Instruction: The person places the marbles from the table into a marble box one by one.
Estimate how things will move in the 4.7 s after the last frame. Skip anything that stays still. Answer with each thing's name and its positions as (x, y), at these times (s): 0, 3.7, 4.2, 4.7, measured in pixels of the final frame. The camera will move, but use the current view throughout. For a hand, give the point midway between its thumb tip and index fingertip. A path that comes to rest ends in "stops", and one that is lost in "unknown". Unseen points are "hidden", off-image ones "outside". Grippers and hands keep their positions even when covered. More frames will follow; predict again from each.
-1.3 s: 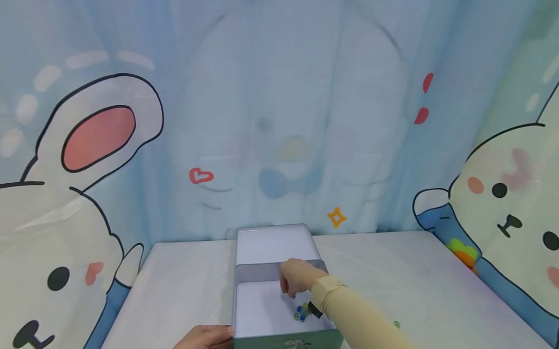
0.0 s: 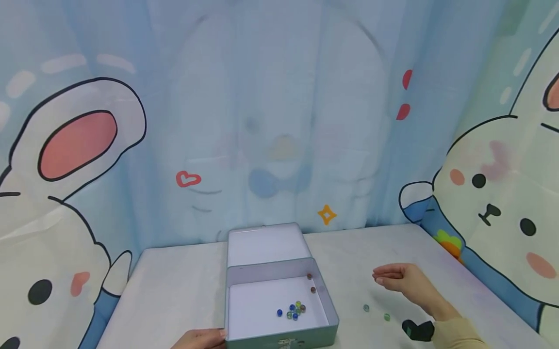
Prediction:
green glass marble: (366, 307) (366, 307) (363, 306) (364, 295)
right hand: (386, 272) (381, 282) (375, 302) (375, 288)

